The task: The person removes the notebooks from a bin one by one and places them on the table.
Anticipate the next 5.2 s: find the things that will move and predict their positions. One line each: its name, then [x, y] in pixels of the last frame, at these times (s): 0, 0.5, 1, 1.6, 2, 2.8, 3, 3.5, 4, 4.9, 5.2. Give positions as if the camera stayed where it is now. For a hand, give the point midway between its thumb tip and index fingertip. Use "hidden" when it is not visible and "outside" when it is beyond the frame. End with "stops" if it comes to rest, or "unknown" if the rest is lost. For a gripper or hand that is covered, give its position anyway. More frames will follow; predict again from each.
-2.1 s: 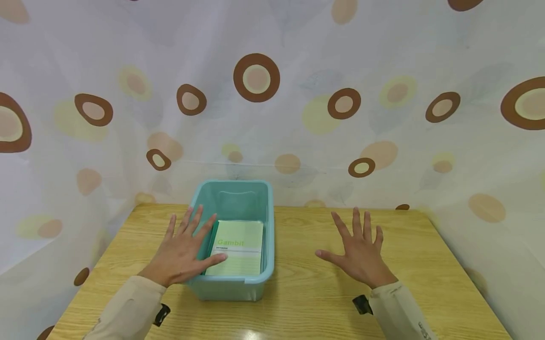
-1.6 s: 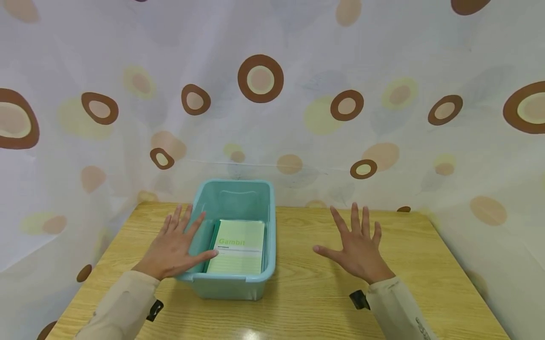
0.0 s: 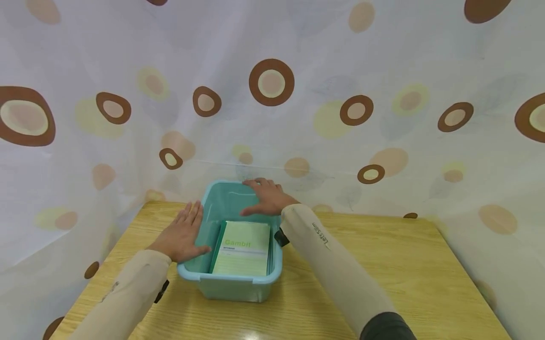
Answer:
light green notebook: [242, 248] [242, 248] [242, 248] [232, 251] [232, 251] [233, 248] [233, 247] [233, 246] [237, 243] [247, 205] [275, 183]
right hand: [249, 196] [237, 208] [230, 227] [230, 229] [230, 229] [227, 219] [227, 219] [229, 218] [230, 212] [236, 165] [266, 140]

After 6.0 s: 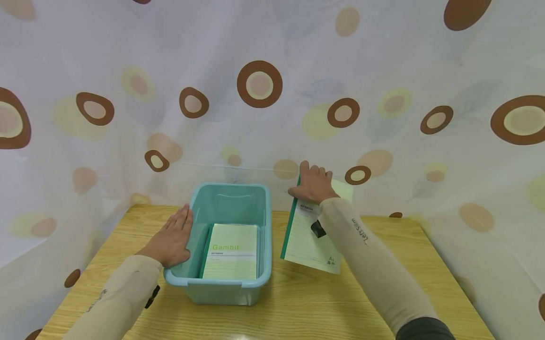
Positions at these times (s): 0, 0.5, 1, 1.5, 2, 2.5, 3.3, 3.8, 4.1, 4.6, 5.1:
light green notebook: [316, 224] [309, 241] [303, 248] [299, 251] stops
light green notebook: [230, 251] [230, 251] [230, 251] [230, 251] [230, 251] [230, 251] [230, 251] [230, 251] [230, 251] [230, 251] [216, 250]
right hand: [303, 182] [292, 205] [286, 216] [283, 220] [281, 223] [282, 221] [278, 181] [234, 186] [221, 204] [215, 222] [218, 231]

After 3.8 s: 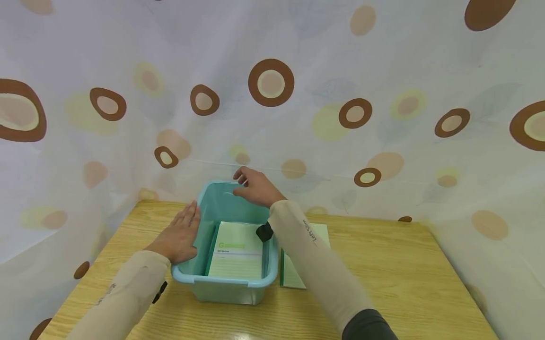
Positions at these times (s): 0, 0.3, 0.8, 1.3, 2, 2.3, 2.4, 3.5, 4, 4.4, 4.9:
light green notebook: [237, 249] [237, 249] [237, 249] [229, 252] [229, 251] [229, 251] [229, 251] [230, 249] [231, 247] [234, 243] [237, 233]
right hand: [242, 185] [229, 202] [222, 221] [225, 229] [225, 225] [224, 223] [224, 222] [223, 221] [223, 217] [223, 211] [223, 193]

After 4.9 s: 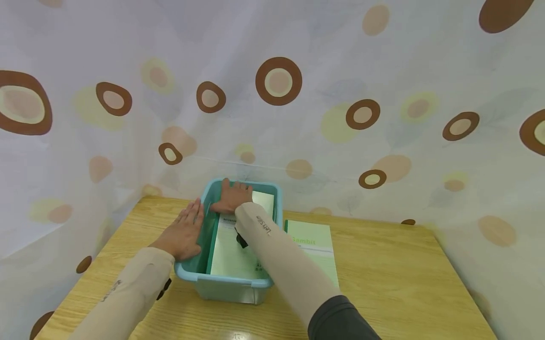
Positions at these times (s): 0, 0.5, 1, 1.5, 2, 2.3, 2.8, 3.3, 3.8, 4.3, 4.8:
light green notebook: [241, 232] [249, 203] [304, 184] [361, 216] [370, 242] [371, 250] [368, 257] [365, 259] stops
right hand: [227, 191] [231, 160] [286, 136] [338, 177] [347, 206] [345, 214] [343, 221] [339, 224] [336, 226] [337, 223] [330, 203]

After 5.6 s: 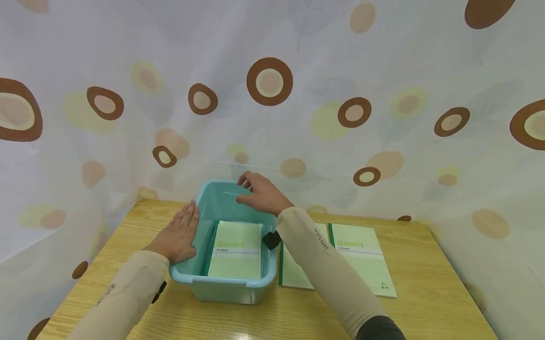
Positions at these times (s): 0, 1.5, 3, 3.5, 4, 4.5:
light green notebook: [235, 249] [228, 254] [230, 250] [230, 248] [232, 243] [236, 225]
right hand: [245, 190] [228, 231] [222, 219] [223, 217] [221, 208] [222, 182]

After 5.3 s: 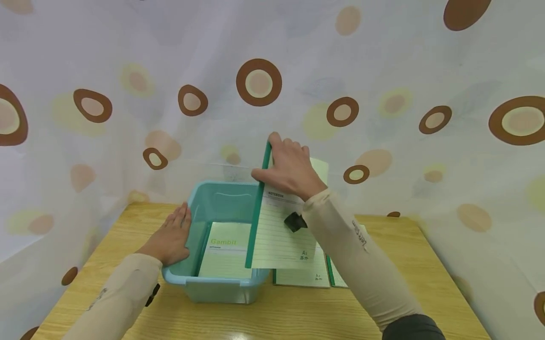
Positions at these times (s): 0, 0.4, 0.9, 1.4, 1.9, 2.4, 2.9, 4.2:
light green notebook: [288, 212] [320, 248] [316, 294] [308, 306] stops
right hand: [271, 163] [302, 205] [293, 249] [284, 260] [279, 261] [281, 261] [289, 234] [223, 215]

